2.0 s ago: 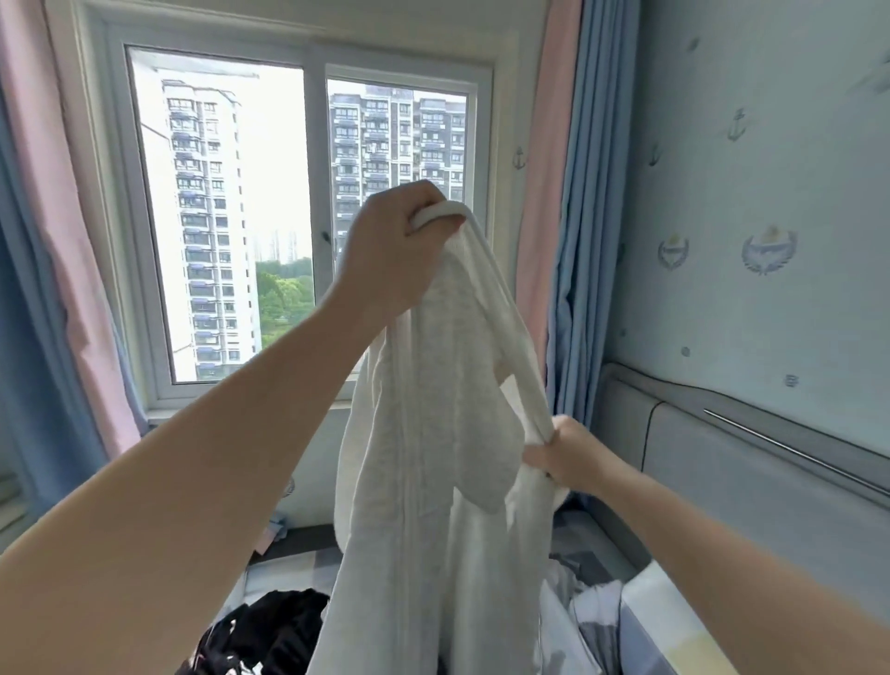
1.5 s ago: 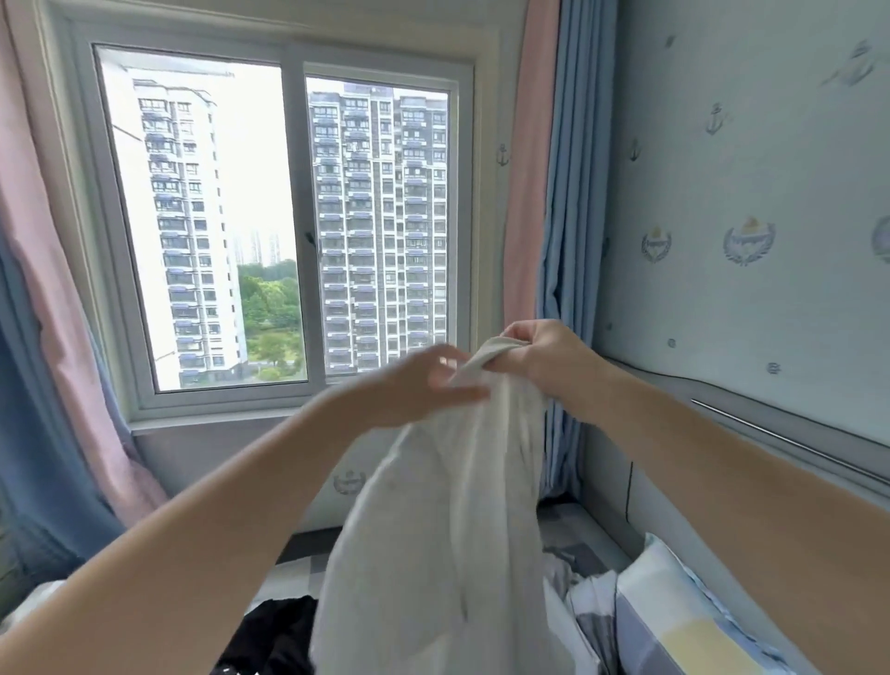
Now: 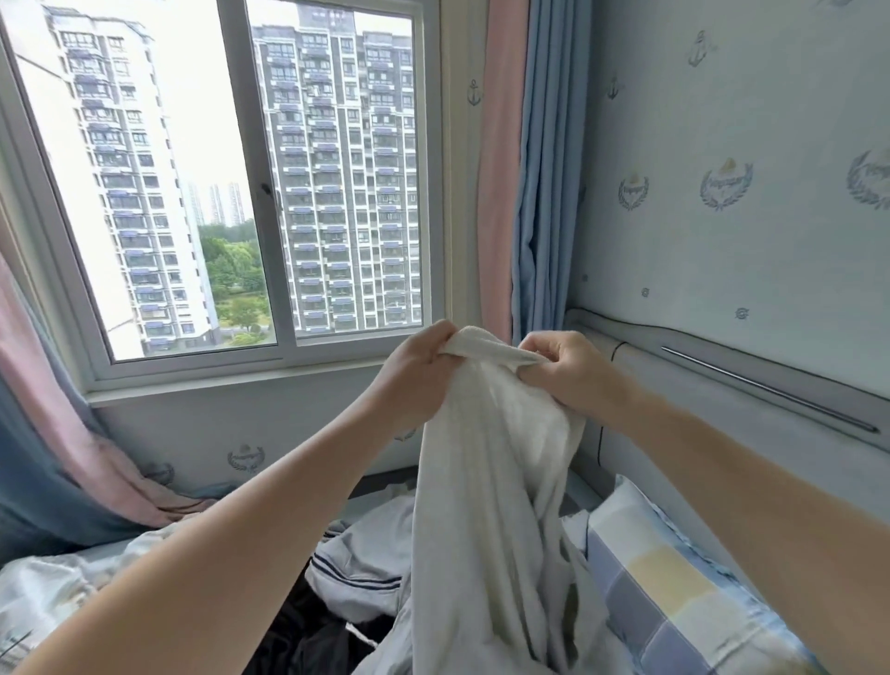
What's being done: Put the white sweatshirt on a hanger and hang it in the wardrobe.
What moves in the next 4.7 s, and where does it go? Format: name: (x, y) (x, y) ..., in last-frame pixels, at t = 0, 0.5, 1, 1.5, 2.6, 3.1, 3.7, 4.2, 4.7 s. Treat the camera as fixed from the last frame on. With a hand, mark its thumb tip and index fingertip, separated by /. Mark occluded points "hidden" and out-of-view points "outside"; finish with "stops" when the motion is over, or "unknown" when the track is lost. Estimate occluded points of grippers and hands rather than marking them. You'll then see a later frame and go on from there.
white hooded sweatshirt with blue letters: (498, 522) (467, 562) (487, 611) (554, 616) (437, 575) (459, 634) (490, 665) (542, 667) (485, 672)
left hand: (454, 351)/(464, 361) (442, 331)/(451, 338) (451, 410)/(442, 415) (580, 491)/(539, 491) (369, 337)/(397, 337) (374, 356)/(397, 345) (480, 466)/(480, 452) (543, 525)/(541, 535) (500, 456)/(494, 478)
right hand: (514, 372)/(512, 376) (544, 511)/(544, 526) (539, 398)/(518, 410) (540, 351)/(508, 381) (504, 391)/(495, 388) (485, 641)/(490, 616) (514, 433)/(535, 474) (506, 428)/(532, 457) (503, 565)/(503, 549)

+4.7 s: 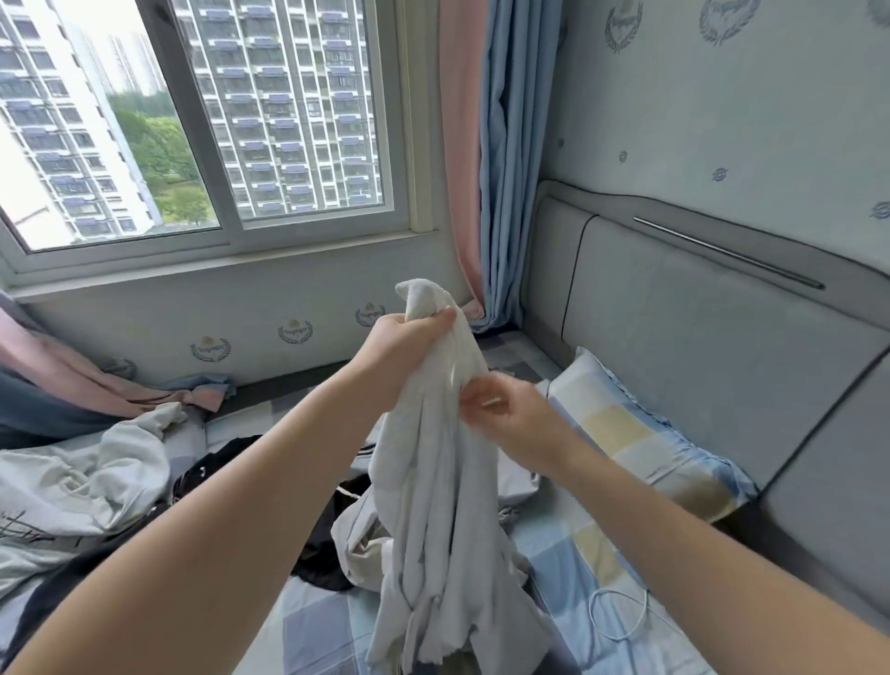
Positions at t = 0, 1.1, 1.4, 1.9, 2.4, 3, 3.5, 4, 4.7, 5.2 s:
white hooded sweatshirt with blue letters: (442, 501) (470, 530) (530, 549) (470, 574) (427, 550) (535, 581) (494, 518) (419, 578) (424, 592) (456, 621)
left hand: (457, 312)/(451, 336) (443, 401)/(426, 381) (506, 413)/(497, 402) (497, 379)/(473, 414) (410, 364)/(398, 405) (516, 582)/(493, 580) (395, 492)/(408, 488) (401, 453)/(428, 429) (415, 458)/(393, 431) (426, 587)/(435, 603)
right hand: (460, 414)/(461, 400) (497, 383)/(516, 416) (482, 335)/(493, 371) (533, 483)/(546, 490) (498, 524)/(493, 533) (522, 407)/(508, 413) (564, 409)/(551, 411) (456, 508)/(468, 484) (478, 501)/(463, 520) (511, 506)/(490, 514)

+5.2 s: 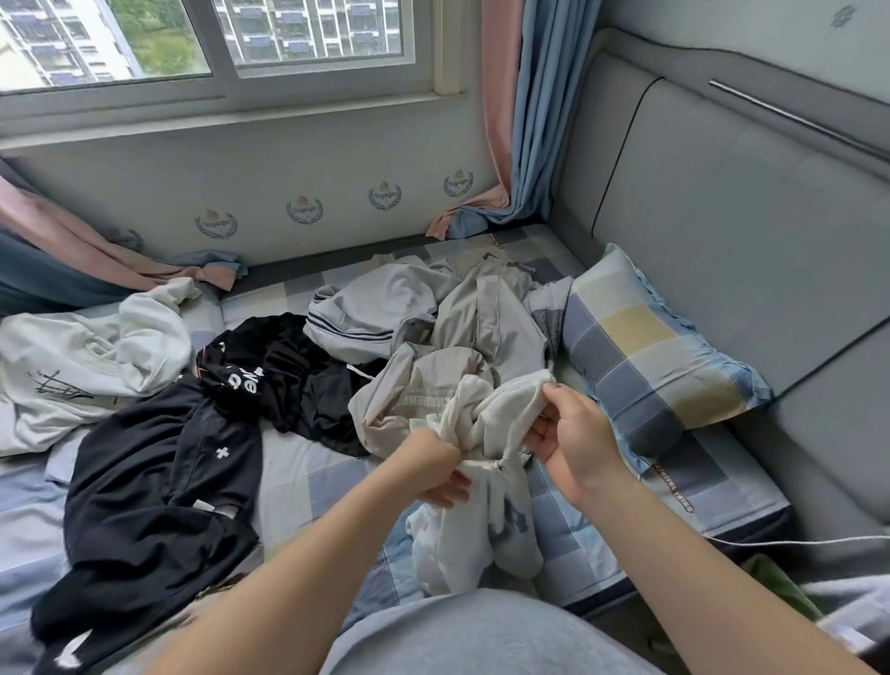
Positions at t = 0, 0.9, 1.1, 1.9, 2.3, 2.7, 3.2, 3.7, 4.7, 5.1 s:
white hooded sweatshirt with blue letters: (480, 487) (468, 506) (464, 526) outside outside hidden hidden hidden hidden hidden
left hand: (450, 457)/(457, 471) (410, 476)/(418, 488) (395, 496)/(402, 502) outside outside unknown
right hand: (544, 389)/(522, 394) (556, 517)/(537, 515) (554, 564)/(540, 555) outside unknown

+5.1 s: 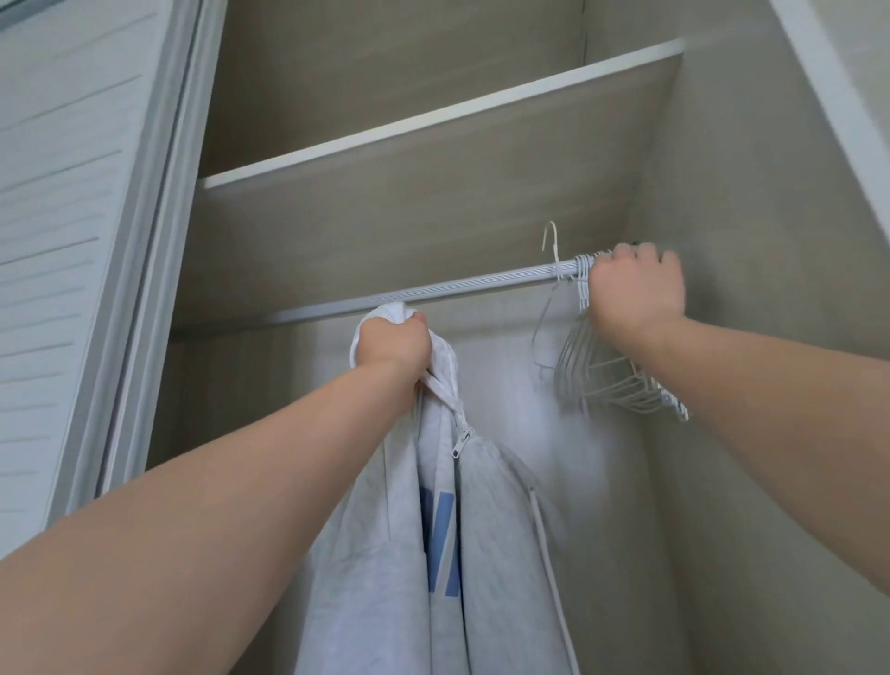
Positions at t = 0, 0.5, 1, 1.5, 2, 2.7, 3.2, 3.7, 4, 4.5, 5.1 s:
white hooded sweatshirt with blue letters: (431, 522) (391, 589) outside hidden hidden hidden hidden hidden hidden hidden hidden
white wire hanger: (577, 341) (545, 283) (872, 516) hidden hidden hidden hidden hidden hidden hidden hidden
left hand: (419, 318)/(416, 331) (375, 314)/(375, 329) (385, 323)/(380, 336) unknown
right hand: (609, 287)/(611, 263) (637, 291)/(630, 297) (823, 268)/(802, 271) unknown

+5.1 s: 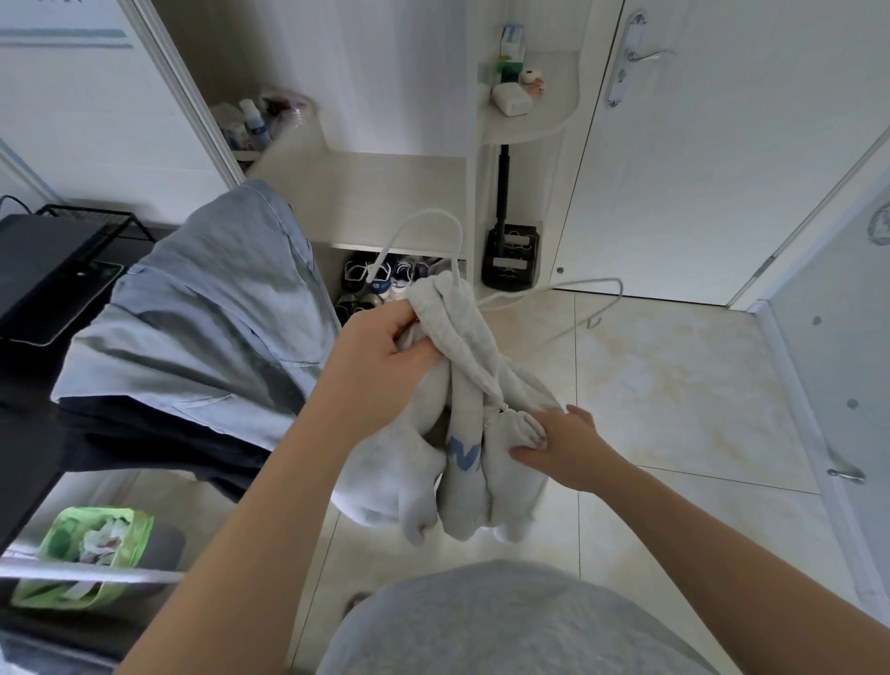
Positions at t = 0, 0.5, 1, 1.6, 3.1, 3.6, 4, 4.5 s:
white hooded sweatshirt with blue letters: (445, 425) (437, 449) (465, 440) (497, 431) (488, 415) (505, 428) (488, 421) (457, 405)
white wire hanger: (466, 306) (431, 345) (482, 338) (537, 348) (547, 336) (532, 336) (498, 316) (482, 321)
left hand: (441, 332)/(449, 331) (413, 381)/(402, 398) (459, 370)/(461, 385) (376, 314)/(385, 327) (338, 302)/(356, 291) (462, 318)/(453, 346) (448, 303)/(439, 320) (416, 306)/(413, 320)
right hand: (510, 446)/(523, 446) (576, 393)/(567, 377) (517, 365)/(501, 358) (523, 341)/(574, 368) (547, 313)/(589, 344) (512, 316)/(554, 347) (537, 347)/(545, 335) (595, 375)/(575, 333)

